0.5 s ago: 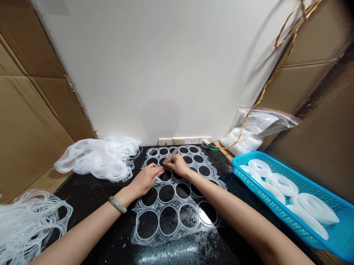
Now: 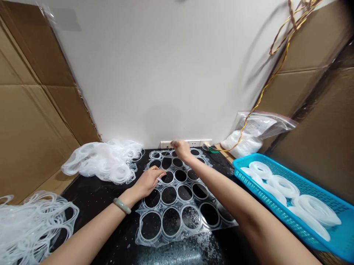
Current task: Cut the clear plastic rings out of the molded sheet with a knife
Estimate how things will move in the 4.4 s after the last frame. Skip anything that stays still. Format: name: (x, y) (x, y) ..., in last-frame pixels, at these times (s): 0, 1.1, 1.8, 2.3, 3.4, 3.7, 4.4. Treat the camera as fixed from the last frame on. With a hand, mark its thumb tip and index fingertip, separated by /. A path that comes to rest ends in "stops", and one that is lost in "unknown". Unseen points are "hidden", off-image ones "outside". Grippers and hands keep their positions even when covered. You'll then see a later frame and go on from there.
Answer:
slim white craft knife: hidden (183, 144) (173, 147) (172, 148) (165, 154) (168, 150) (182, 147)
bunch of clear plastic rings: (160, 180) (157, 159) (156, 160) (158, 166) (158, 166) (158, 165) (164, 171)
left hand: (164, 173)/(168, 175) (158, 155)/(157, 153) (159, 156)/(161, 158) (160, 163)/(166, 162) (158, 163)/(163, 165) (157, 164)/(164, 162) (169, 163)/(168, 148)
right hand: (172, 144)/(170, 146) (174, 146)/(175, 148) (165, 153)/(166, 154) (165, 154)/(165, 155) (163, 158)/(163, 160) (164, 154)/(163, 155) (171, 155)/(171, 157)

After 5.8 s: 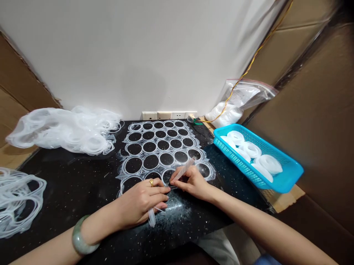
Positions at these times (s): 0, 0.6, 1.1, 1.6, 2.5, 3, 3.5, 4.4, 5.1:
slim white craft knife: (183, 171) (183, 173) (182, 182) (184, 135) (179, 152) (176, 159) (175, 163) (173, 132) (171, 140)
bunch of clear plastic rings: (154, 216) (155, 216) (153, 215) (151, 211) (154, 202) (155, 202) (155, 202) (152, 184) (152, 178)
left hand: (165, 205)/(173, 201) (165, 204)/(173, 200) (166, 205)/(167, 211) (162, 199)/(170, 200) (164, 184)/(171, 178) (164, 186)/(171, 179) (166, 184)/(172, 180) (160, 169)/(166, 167) (160, 163)/(166, 159)
right hand: (172, 182)/(172, 185) (171, 183)/(171, 185) (174, 175)/(169, 175) (171, 143)/(173, 146) (165, 162)/(166, 163) (166, 165)/(165, 167) (167, 165)/(164, 168) (162, 140)/(164, 142) (160, 146)/(161, 148)

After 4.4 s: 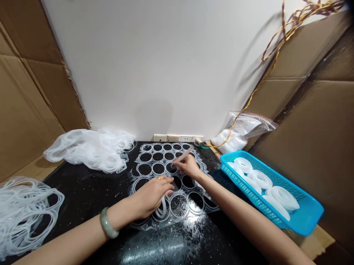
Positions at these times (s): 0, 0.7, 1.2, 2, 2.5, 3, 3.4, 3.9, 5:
slim white craft knife: (183, 155) (181, 163) (179, 164) (177, 174) (180, 170) (176, 176) (173, 177) (179, 163) (185, 167)
bunch of clear plastic rings: (162, 208) (162, 202) (162, 202) (162, 205) (162, 205) (161, 204) (160, 201) (161, 201) (159, 180)
left hand: (171, 193)/(176, 191) (170, 186)/(176, 182) (170, 187)/(176, 182) (170, 190)/(172, 188) (170, 189)/(173, 184) (170, 188)/(172, 187) (170, 185)/(172, 187) (169, 185)/(175, 182) (162, 174)/(167, 171)
right hand: (173, 162)/(173, 165) (170, 169)/(171, 171) (170, 169)/(171, 171) (171, 175)/(167, 178) (171, 173)/(169, 177) (171, 174)/(166, 177) (172, 174)/(168, 176) (170, 167)/(170, 170) (174, 176)/(170, 177)

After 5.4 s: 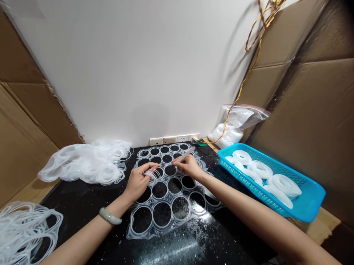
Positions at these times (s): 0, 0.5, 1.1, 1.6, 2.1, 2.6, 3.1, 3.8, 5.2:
slim white craft knife: (184, 155) (174, 151) (176, 150) (175, 152) (170, 151) (180, 128) (172, 144) (169, 145) (184, 145)
bunch of clear plastic rings: (153, 174) (160, 179) (160, 179) (160, 180) (161, 181) (159, 179) (159, 168) (159, 168) (168, 171)
left hand: (156, 168)/(161, 167) (162, 170)/(170, 169) (162, 170)/(170, 169) (162, 171)/(170, 169) (163, 170)/(171, 169) (163, 168)/(170, 168) (160, 159)/(167, 159) (159, 159)/(167, 158) (173, 163)/(172, 149)
right hand: (172, 163)/(172, 164) (167, 160)/(168, 160) (168, 159)/(170, 159) (168, 160)/(168, 160) (167, 152)/(166, 154) (175, 131)/(173, 131) (164, 150)/(165, 150) (164, 152)/(163, 152) (174, 155)/(175, 155)

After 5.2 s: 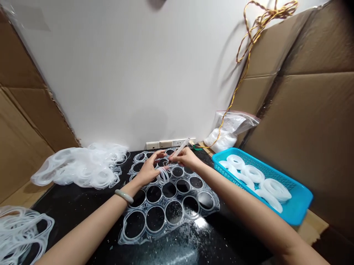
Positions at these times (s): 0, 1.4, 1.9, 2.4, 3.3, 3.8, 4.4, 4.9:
slim white craft knife: (179, 149) (191, 177) (202, 194) (204, 205) (197, 166) (193, 176) (191, 182) (199, 169)
bunch of clear plastic rings: (163, 174) (170, 218) (181, 249) (181, 247) (180, 237) (182, 226) stops
left hand: (168, 167)/(167, 153) (177, 212)/(182, 215) (189, 239)/(196, 233) (190, 237)/(195, 233) (187, 224)/(195, 225) (185, 210)/(191, 204) stops
right hand: (169, 159)/(170, 159) (185, 195)/(186, 192) (192, 209)/(194, 209) (195, 213)/(193, 215) (188, 175)/(188, 177) (184, 187)/(184, 188) (184, 189)/(183, 191) (198, 167)/(192, 165)

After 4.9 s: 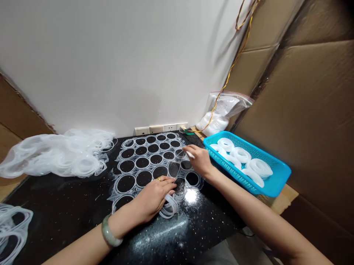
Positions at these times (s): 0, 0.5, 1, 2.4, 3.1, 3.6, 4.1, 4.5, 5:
slim white craft knife: (189, 153) (188, 146) (181, 158) (177, 145) (176, 147) (171, 151) (181, 134) (182, 151) (172, 163)
bunch of clear plastic rings: (169, 206) (161, 189) (158, 180) (165, 179) (163, 182) stops
left hand: (174, 191)/(180, 187) (166, 177)/(170, 174) (163, 175)/(168, 173) (166, 171)/(173, 171) (161, 173)/(172, 168) (162, 172)/(172, 169) (161, 174)/(172, 169) (159, 174)/(172, 168) (165, 172)/(172, 170)
right hand: (187, 151)/(181, 149) (177, 154)/(176, 154) (171, 170)/(168, 170) (168, 156)/(170, 155) (168, 157)/(169, 158) (167, 154)/(167, 156) (170, 140)/(170, 144) (172, 150)/(167, 149) (168, 159)/(168, 159)

